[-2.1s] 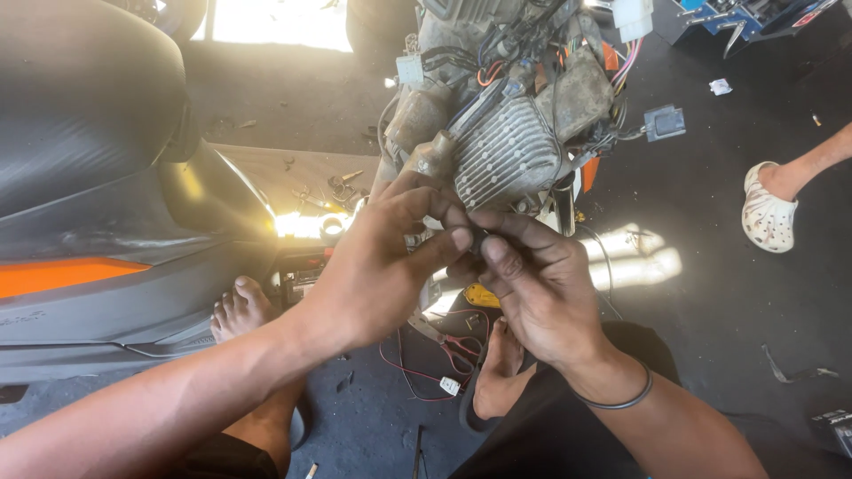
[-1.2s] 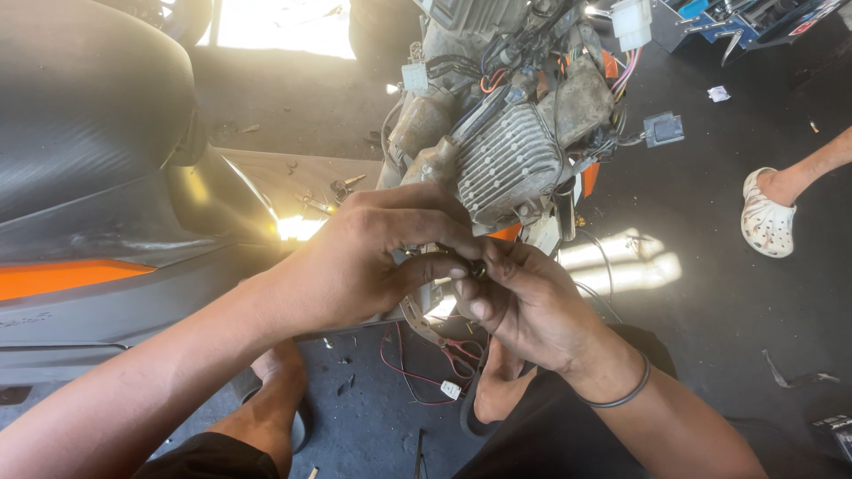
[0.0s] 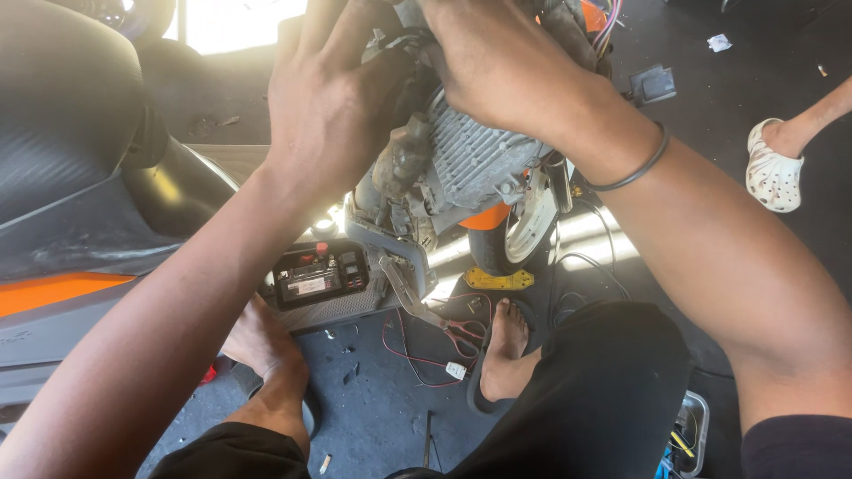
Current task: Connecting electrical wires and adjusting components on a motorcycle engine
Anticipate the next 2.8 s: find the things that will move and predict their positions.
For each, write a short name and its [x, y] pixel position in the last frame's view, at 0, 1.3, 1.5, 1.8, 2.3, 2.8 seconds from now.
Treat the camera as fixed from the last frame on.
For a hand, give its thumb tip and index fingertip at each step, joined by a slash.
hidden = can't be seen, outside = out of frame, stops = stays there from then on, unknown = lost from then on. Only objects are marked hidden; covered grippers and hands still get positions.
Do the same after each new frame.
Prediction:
left hand: [376, 69]/[368, 99] [400, 76]/[421, 57] [405, 59]/[400, 60] [396, 73]/[383, 26] [394, 62]/[392, 38] [409, 82]/[411, 60]
right hand: [441, 49]/[423, 36] [427, 49]/[429, 71] [412, 53]/[390, 22] [413, 60]/[400, 30] [413, 84]/[426, 46] [427, 68]/[441, 51]

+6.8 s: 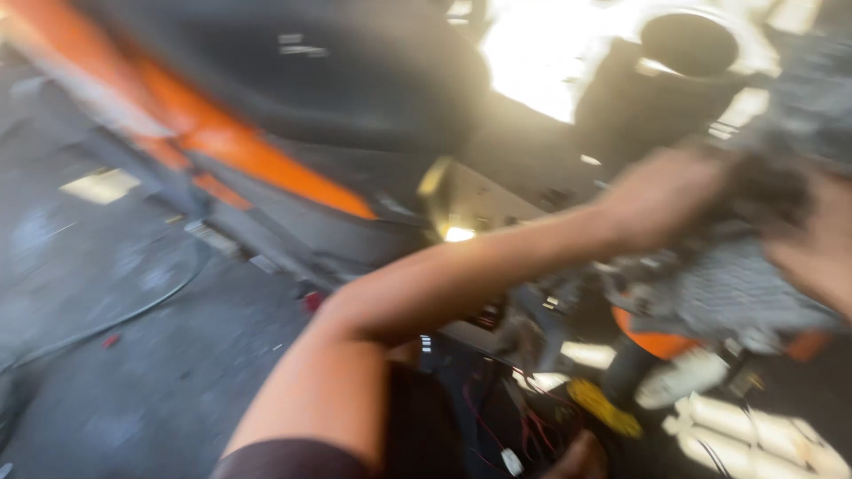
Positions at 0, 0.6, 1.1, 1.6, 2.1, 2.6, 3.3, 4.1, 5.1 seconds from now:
grey wire connector with black harness: hidden [716, 179] [717, 188] [719, 180] [715, 188] [726, 197] [724, 176] [724, 181] [714, 191]
left hand: [734, 185]/[750, 205] [737, 209]/[767, 165] [731, 216]/[789, 166] [724, 208]/[755, 187] [722, 213]/[746, 200] [734, 210]/[763, 187] [748, 200]/[763, 183] [747, 217]/[779, 182] [733, 215]/[747, 196]
right hand: [736, 206]/[763, 180] [764, 205]/[767, 188] [766, 207]/[764, 181] [764, 205]/[760, 187] [762, 207]/[761, 192] [766, 208]/[780, 183] [770, 201]/[776, 187] [766, 207]/[769, 176] [768, 211]/[779, 198]

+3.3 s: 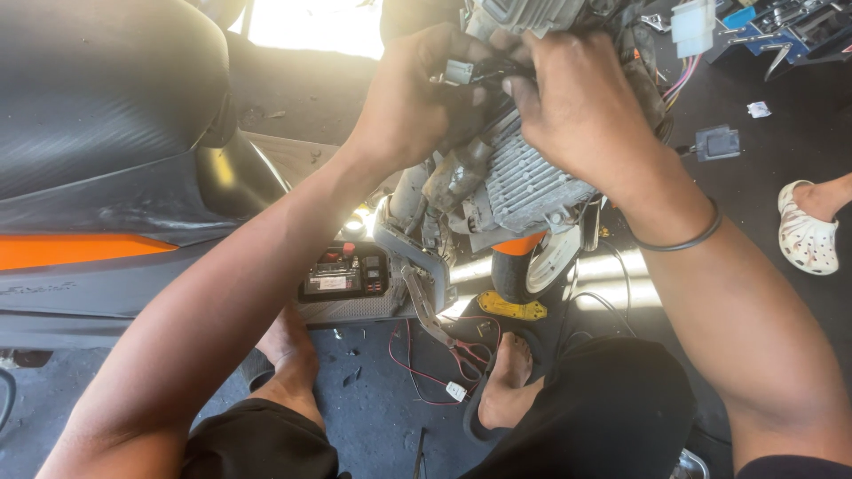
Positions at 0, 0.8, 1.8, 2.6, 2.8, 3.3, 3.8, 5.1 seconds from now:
grey wire connector with black harness: [458, 72] [459, 78] [463, 90] [462, 71] [459, 78] [456, 87] [463, 87] [464, 83]
small black tape roll: [441, 80] hidden hidden hidden [435, 81] [439, 88] [449, 99] [442, 110]
left hand: [486, 90]/[488, 68] [491, 109]/[493, 63] [490, 109]/[490, 85] [487, 100]/[500, 52] [486, 104]/[485, 52] [488, 109]/[483, 72] [462, 108]/[493, 94] [487, 98]/[490, 79]
right hand: [509, 84]/[508, 67] [508, 91]/[499, 58] [513, 94]/[518, 77] [513, 82]/[504, 56] [510, 82]/[505, 65] [505, 97]/[501, 81] [502, 103]/[506, 88] [503, 93]/[498, 57]

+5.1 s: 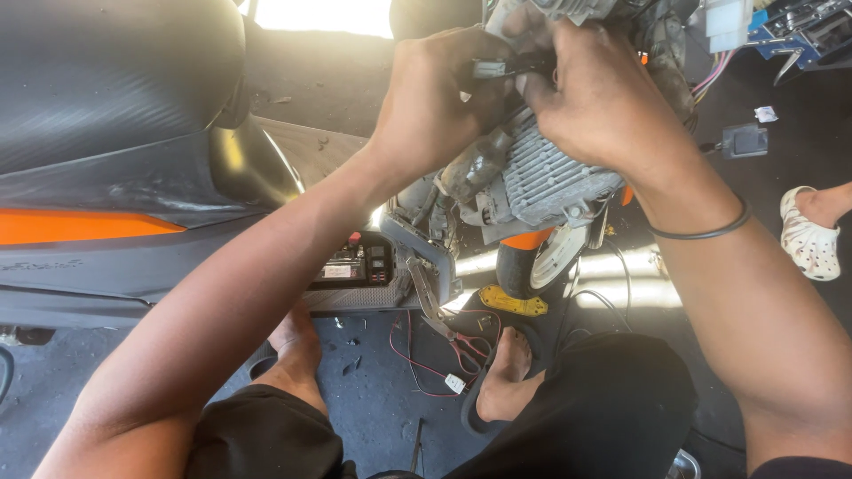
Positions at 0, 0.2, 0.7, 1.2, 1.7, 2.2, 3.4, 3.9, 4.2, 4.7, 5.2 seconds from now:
small black tape roll: [466, 96] hidden hidden hidden hidden hidden hidden [460, 72] [459, 74] [458, 76] hidden
left hand: [513, 85]/[517, 65] [501, 92]/[513, 63] [495, 96]/[507, 69] [497, 94]/[496, 83] [492, 98]/[507, 75] [514, 98]/[528, 50] [496, 97]/[493, 72] [500, 82]/[500, 45] [503, 78]/[508, 56] [504, 95]/[508, 62] [506, 82]/[510, 61]
right hand: [527, 81]/[523, 44] [521, 86]/[524, 60] [517, 100]/[529, 61] [528, 98]/[532, 66] [536, 89]/[540, 64] [528, 88]/[540, 65] [526, 87]/[508, 59] [518, 83]/[521, 62] [525, 77]/[524, 54] [537, 75]/[519, 54] [523, 77]/[519, 59]

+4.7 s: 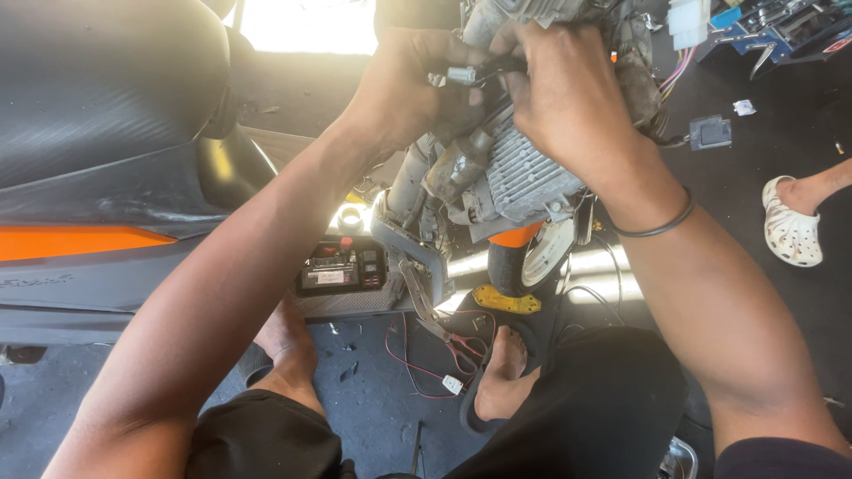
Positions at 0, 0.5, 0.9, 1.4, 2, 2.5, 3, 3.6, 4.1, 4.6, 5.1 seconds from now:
grey wire connector with black harness: [461, 76] [462, 66] hidden hidden hidden hidden hidden [467, 72] [470, 61] [459, 59] [459, 68]
left hand: [483, 98]/[484, 66] [483, 85]/[486, 65] [475, 90]/[464, 76] [412, 92]/[428, 88] [461, 87]/[467, 71] [451, 87]/[460, 95] [470, 93]/[484, 70] [471, 92]/[490, 73] [463, 91]/[494, 58] [467, 91]/[479, 69] [471, 97]/[484, 72]
right hand: [513, 78]/[495, 59] [499, 80]/[495, 63] [508, 101]/[501, 67] [490, 105]/[510, 75] [510, 95]/[500, 57] [513, 95]/[502, 52] [510, 85]/[493, 45] [497, 86]/[482, 50] [489, 88]/[481, 51] [492, 85]/[489, 73] [494, 95]/[496, 63]

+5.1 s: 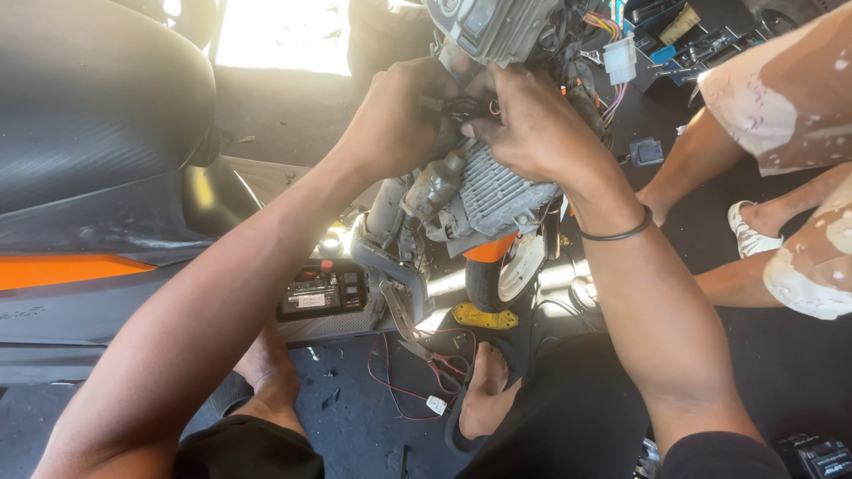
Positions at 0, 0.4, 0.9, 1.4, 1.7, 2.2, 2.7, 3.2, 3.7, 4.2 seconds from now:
left hand: [443, 129]/[453, 107] [422, 119]/[450, 108] [439, 112]/[460, 110] [447, 111]/[455, 101] [437, 126]/[438, 116] [429, 131]/[441, 132] [436, 111]/[424, 125] [405, 105]/[399, 112] [414, 102]/[413, 116] [443, 111]/[441, 87]
right hand: [463, 127]/[463, 100] [451, 148]/[457, 89] [462, 130]/[457, 93] [446, 134]/[461, 101] [459, 137]/[469, 108] [444, 242]/[434, 202] [447, 167]/[434, 146] [438, 122]/[422, 116] [443, 108]/[433, 128] [453, 121]/[434, 115]

